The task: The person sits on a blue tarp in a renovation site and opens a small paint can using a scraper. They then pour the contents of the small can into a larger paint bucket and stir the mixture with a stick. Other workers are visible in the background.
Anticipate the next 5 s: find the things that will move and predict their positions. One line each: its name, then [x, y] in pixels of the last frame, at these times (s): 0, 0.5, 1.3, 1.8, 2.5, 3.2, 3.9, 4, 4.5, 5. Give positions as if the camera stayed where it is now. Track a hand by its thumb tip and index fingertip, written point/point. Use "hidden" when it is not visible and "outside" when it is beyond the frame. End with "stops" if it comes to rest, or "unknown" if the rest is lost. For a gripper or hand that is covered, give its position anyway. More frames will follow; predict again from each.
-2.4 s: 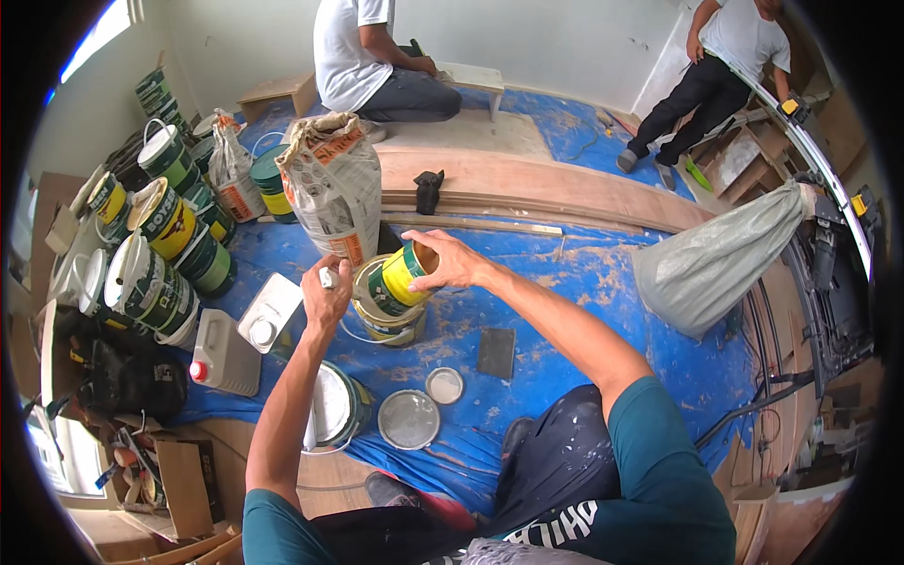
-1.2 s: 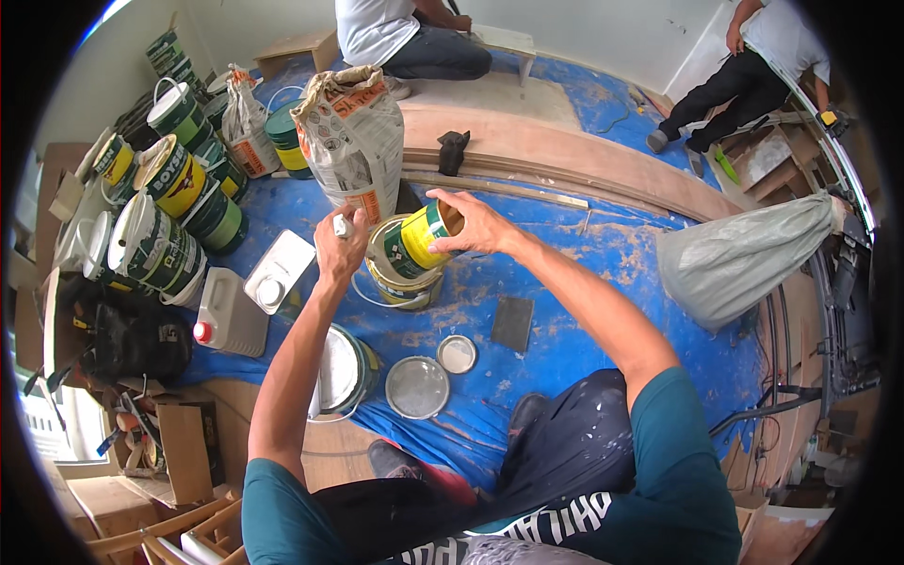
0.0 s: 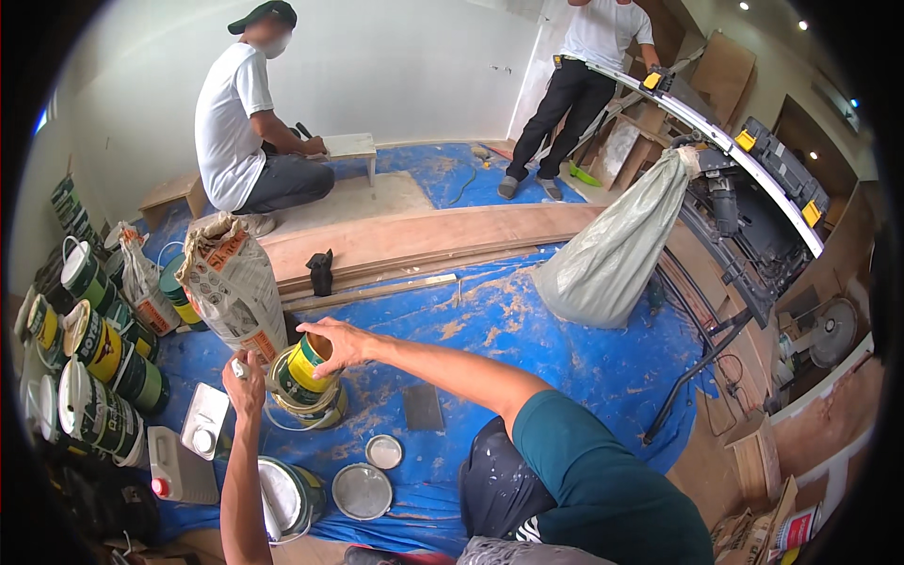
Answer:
small green and yellow paint can: [307, 367] [308, 367] [306, 367] [306, 368] [310, 367] [312, 334] [285, 345] [283, 348] [283, 352] [297, 369]
white paint-coated stirring stick: [247, 373] [249, 373] [247, 372] [248, 373] [256, 365] [263, 353] [255, 358] [254, 359] [246, 373] [241, 378]
left hand: [250, 352]/[254, 366] [251, 351]/[255, 366] [249, 353]/[253, 365] [250, 353]/[251, 356] [259, 352]/[259, 355] [256, 345]/[258, 352] [251, 347]/[252, 346] [252, 347]/[252, 350] [245, 355]/[239, 348] [242, 359]/[240, 355]
right hand: [319, 380]/[299, 326] [320, 380]/[299, 326] [319, 381]/[298, 327] [319, 382]/[298, 329] [324, 373]/[308, 327] [315, 329]/[308, 279] [299, 353]/[270, 296] [297, 359]/[267, 300] [298, 375]/[261, 320] [308, 392]/[281, 335]

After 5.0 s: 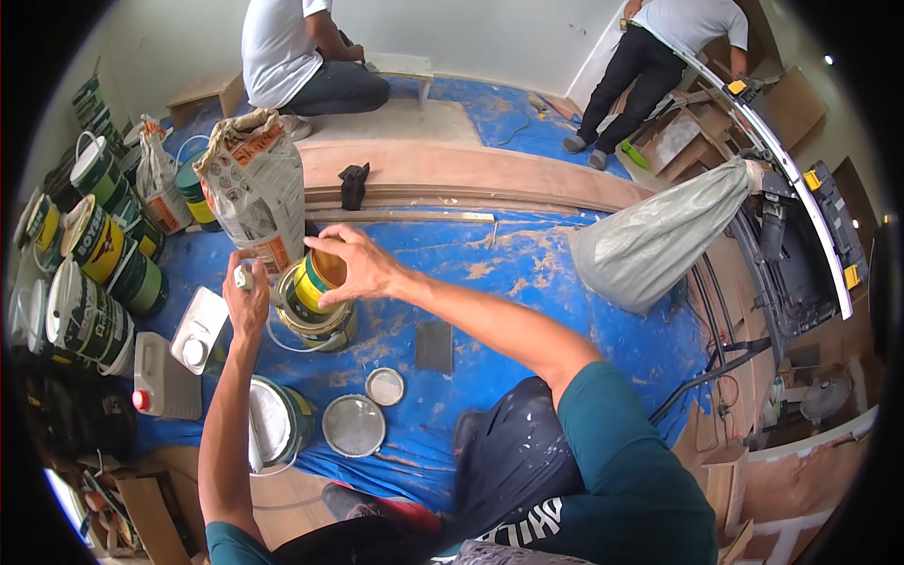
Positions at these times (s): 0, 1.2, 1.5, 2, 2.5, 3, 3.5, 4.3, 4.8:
right hand: [325, 308]/[307, 241] [343, 303]/[329, 245] [344, 303]/[329, 245] [344, 301]/[329, 242] [350, 301]/[335, 242] stops

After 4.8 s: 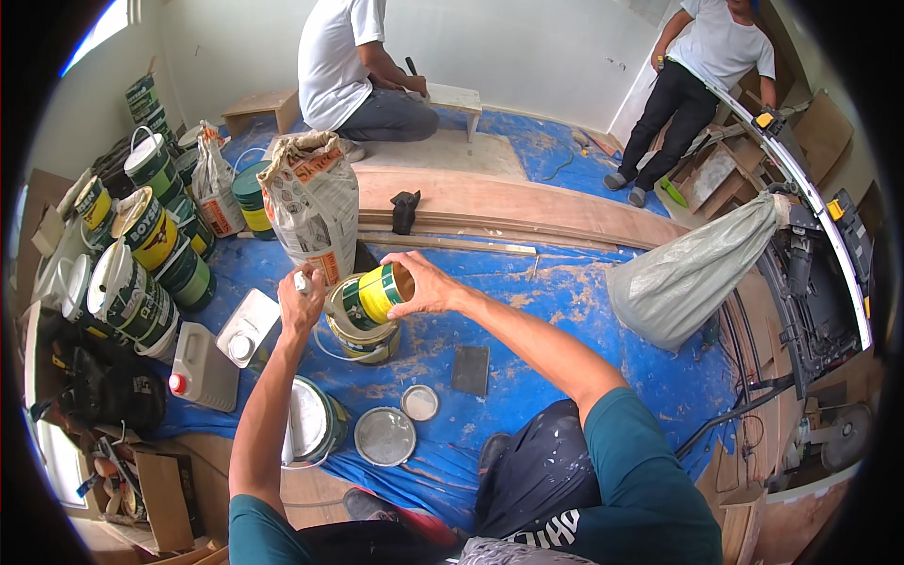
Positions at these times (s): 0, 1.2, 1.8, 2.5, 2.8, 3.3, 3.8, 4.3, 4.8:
small green and yellow paint can: [376, 294] [373, 296] [375, 295] [384, 284] [393, 274] [385, 293] [386, 292] [383, 293] [375, 293]
right hand: [393, 318]/[383, 261] [391, 319]/[382, 262] [393, 318]/[384, 262] [397, 293]/[401, 243] [406, 270]/[413, 232] [396, 291]/[403, 253] [398, 300]/[403, 257] [394, 303]/[399, 262] [387, 309]/[393, 261]

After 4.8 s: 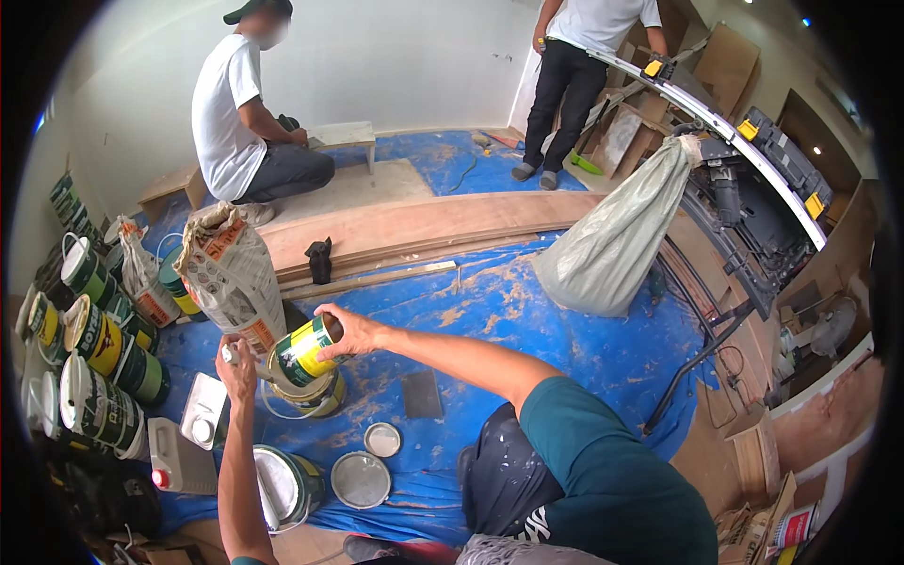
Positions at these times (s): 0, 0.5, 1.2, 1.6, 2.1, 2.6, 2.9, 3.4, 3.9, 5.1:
small green and yellow paint can: [307, 349] [309, 349] [309, 350] [309, 348] [309, 348] [308, 350] [309, 349] [311, 350] [315, 351] [326, 281]
white paint-coated stirring stick: [244, 362] [245, 360] [244, 361] [242, 361] [244, 361] [246, 361] [245, 362] [247, 360] [247, 351] [252, 342]
right hand: [321, 361]/[316, 314] [322, 362]/[322, 311] [323, 363]/[319, 314] [322, 363]/[318, 315] [323, 363]/[318, 313] [322, 364]/[318, 314] [323, 365]/[318, 313] [324, 364]/[320, 313] [328, 361]/[322, 312] [349, 261]/[333, 244]

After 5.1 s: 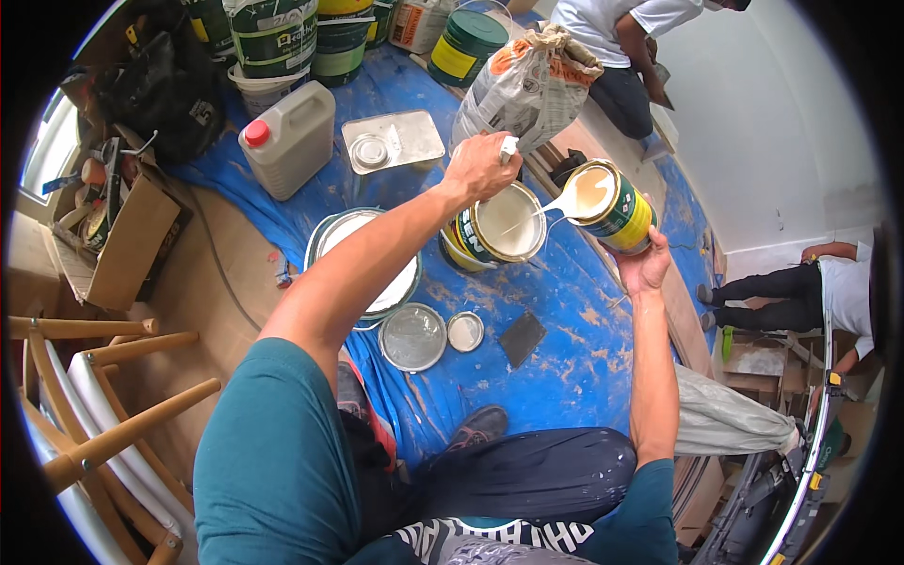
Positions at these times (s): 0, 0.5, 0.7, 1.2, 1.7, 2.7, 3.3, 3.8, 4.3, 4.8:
small green and yellow paint can: [610, 208] [574, 217] [556, 222] [558, 231] [567, 232] [564, 227] [566, 225] [564, 226] [571, 227] [561, 229]
white paint-coated stirring stick: [508, 158] [515, 159] [511, 160] [513, 150] [536, 151] [491, 165] [500, 158] [509, 159] [474, 150] [486, 166]
left hand: [514, 153]/[506, 155] [521, 153]/[508, 154] [515, 163]/[494, 171] [530, 149]/[505, 154] [566, 110]/[534, 111] [488, 132]/[489, 149] [500, 131]/[498, 132] [517, 128]/[506, 142] [453, 110]/[451, 129] [483, 135]/[482, 155]
right hand: [653, 229]/[640, 196] [604, 239]/[612, 193] [581, 243]/[593, 198] [590, 254]/[592, 215] [595, 251]/[597, 214] [591, 247]/[595, 211] [592, 247]/[597, 208] [584, 249]/[597, 207] [596, 248]/[602, 215] [589, 250]/[595, 211]

